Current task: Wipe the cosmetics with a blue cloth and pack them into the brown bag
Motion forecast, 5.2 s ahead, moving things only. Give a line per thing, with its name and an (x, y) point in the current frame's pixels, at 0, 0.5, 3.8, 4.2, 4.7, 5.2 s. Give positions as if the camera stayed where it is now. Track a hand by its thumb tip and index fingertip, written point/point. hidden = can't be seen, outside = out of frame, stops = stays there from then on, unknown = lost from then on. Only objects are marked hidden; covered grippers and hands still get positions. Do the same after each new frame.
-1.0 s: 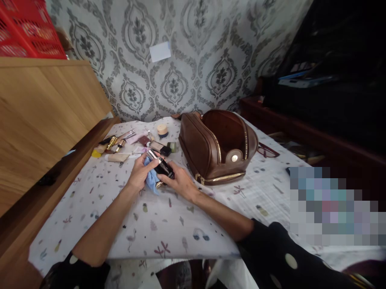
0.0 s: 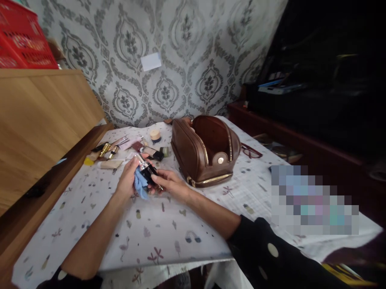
blue cloth: (141, 184) (148, 183) (170, 127) (172, 127) (173, 125) (175, 122)
dark bottle with silver cap: (147, 169) (155, 159) (199, 124) (200, 125) (202, 124) (203, 127)
left hand: (139, 157)/(146, 157) (159, 166)/(157, 154) (193, 137)/(199, 135) (193, 136)/(196, 138) (193, 138)/(199, 137) (203, 130)/(196, 127)
right hand: (150, 175)/(150, 179) (156, 168)/(160, 177) (196, 116)/(204, 112) (200, 118)/(202, 113) (202, 110)/(205, 112) (201, 119)/(204, 114)

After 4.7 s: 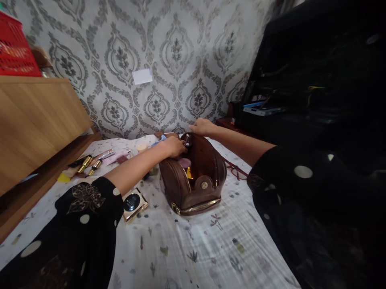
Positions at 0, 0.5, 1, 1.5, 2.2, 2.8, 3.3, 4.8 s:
blue cloth: (159, 140) (161, 138) (170, 148) (168, 148) (164, 145) (165, 146) (163, 147) (112, 203)
left hand: (179, 156)/(185, 154) (189, 148)/(183, 144) (193, 146)/(186, 143) (191, 147)/(185, 144) (187, 165)/(189, 165) (186, 163)/(187, 165) (183, 135)/(182, 136) (117, 189)/(120, 189)
right hand: (188, 128)/(192, 129) (187, 137)/(191, 131) (191, 137)/(191, 132) (189, 137)/(191, 131) (186, 140)/(184, 133) (192, 141)/(186, 140) (192, 129)/(192, 121) (175, 147)/(175, 149)

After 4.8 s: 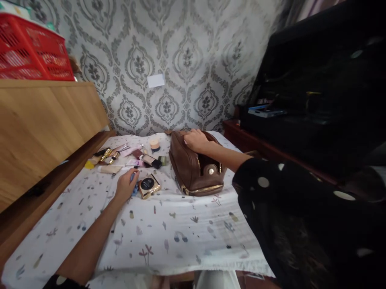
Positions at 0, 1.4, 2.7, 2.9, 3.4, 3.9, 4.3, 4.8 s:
blue cloth: (134, 185) (135, 190) (137, 189) (137, 189) (132, 184) (131, 177) (125, 183) (127, 176)
foundation bottle with square black cap: (152, 161) (152, 161) (152, 161) (152, 161) (152, 161) (154, 164) (151, 171) (151, 171)
left hand: (139, 173)/(139, 175) (139, 178)/(140, 181) (141, 180)/(144, 182) (141, 179)/(143, 181) (134, 171)/(138, 170) (140, 163)/(149, 158) (128, 170)/(135, 171) (137, 166)/(142, 163)
right hand: (187, 141)/(186, 143) (202, 138)/(200, 142) (144, 198)/(148, 180) (146, 193)/(147, 178) (152, 195)/(149, 180) stops

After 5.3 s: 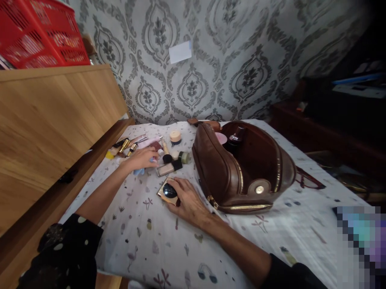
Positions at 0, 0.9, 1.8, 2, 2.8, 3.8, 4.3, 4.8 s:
blue cloth: (141, 170) (154, 163) (153, 187) (159, 190) (159, 192) (161, 194) (158, 189) (160, 161)
slim beige tube with metallic cap: (165, 148) (165, 148) (164, 169) (164, 173) (164, 173) (161, 175) (172, 179) (166, 179)
left hand: (158, 163)/(158, 160) (164, 147)/(163, 144) (156, 165)/(157, 164) (163, 169)/(163, 169) (163, 169)/(162, 171) (165, 172)/(165, 175) (175, 168)/(173, 177) (177, 155)/(178, 150)
right hand: (170, 202)/(167, 183) (169, 201)/(166, 181) (181, 182)/(178, 177) (178, 183)/(178, 181) (177, 182)/(178, 184) (177, 186)/(178, 188) (180, 184)/(179, 183) (180, 184)/(177, 183)

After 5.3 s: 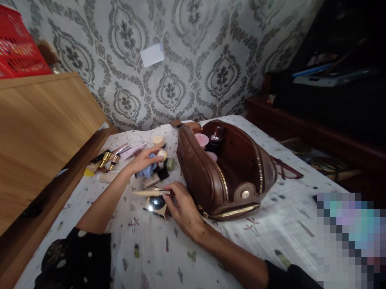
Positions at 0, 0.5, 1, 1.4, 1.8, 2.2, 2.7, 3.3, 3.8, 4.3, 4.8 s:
blue cloth: (147, 168) (139, 181) (144, 205) (160, 198) (155, 210) (153, 210) (153, 212) (151, 212) (123, 204) (131, 195) (159, 185)
slim beige tube with metallic cap: (151, 193) (149, 204) (152, 234) stops
small bottle with round yellow cap: (162, 156) (152, 160) (165, 188) (170, 192) (165, 193) (165, 194) (159, 196) (159, 192) (134, 189) stops
left hand: (164, 158)/(165, 152) (153, 160)/(155, 161) (160, 190)/(163, 184) (165, 207)/(172, 185) (160, 199)/(163, 183) (151, 192)/(155, 183) (155, 196)/(157, 188) (153, 196)/(158, 185) (133, 188)/(134, 184) (135, 178)/(137, 173) (160, 184)/(165, 179)
right hand: (166, 194)/(163, 194) (168, 191)/(166, 181) (161, 197)/(163, 184) (166, 200)/(167, 187) (163, 199)/(162, 189) (163, 200)/(163, 190) (160, 202)/(157, 190) (155, 200)/(159, 191) (162, 193)/(162, 185) (162, 197)/(158, 192) (166, 198)/(161, 196)

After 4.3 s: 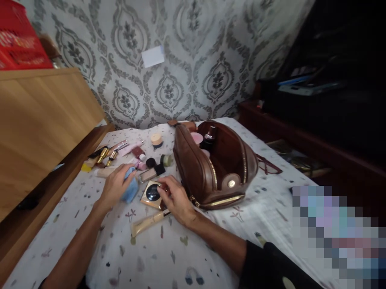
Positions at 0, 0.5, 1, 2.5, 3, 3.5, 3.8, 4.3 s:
blue cloth: (130, 187) (156, 179) (154, 181) (126, 172) (139, 177) (135, 176) (134, 181) (143, 193)
foundation bottle with square black cap: (152, 173) (152, 173) (152, 173) (152, 173) (152, 173) (152, 172) (152, 175) (161, 179)
left hand: (134, 171)/(135, 167) (157, 177)/(162, 173) (158, 179)/(161, 176) (129, 159)/(133, 156) (145, 181)/(145, 172) (143, 179)/(144, 171) (142, 182)/(143, 173) (153, 193)/(149, 182)
right hand: (159, 188)/(156, 183) (163, 189)/(158, 188) (164, 189)/(158, 187) (162, 186)/(157, 187) (161, 187)/(157, 187) (162, 185)/(161, 174) (163, 182)/(164, 169) (161, 180)/(163, 172)

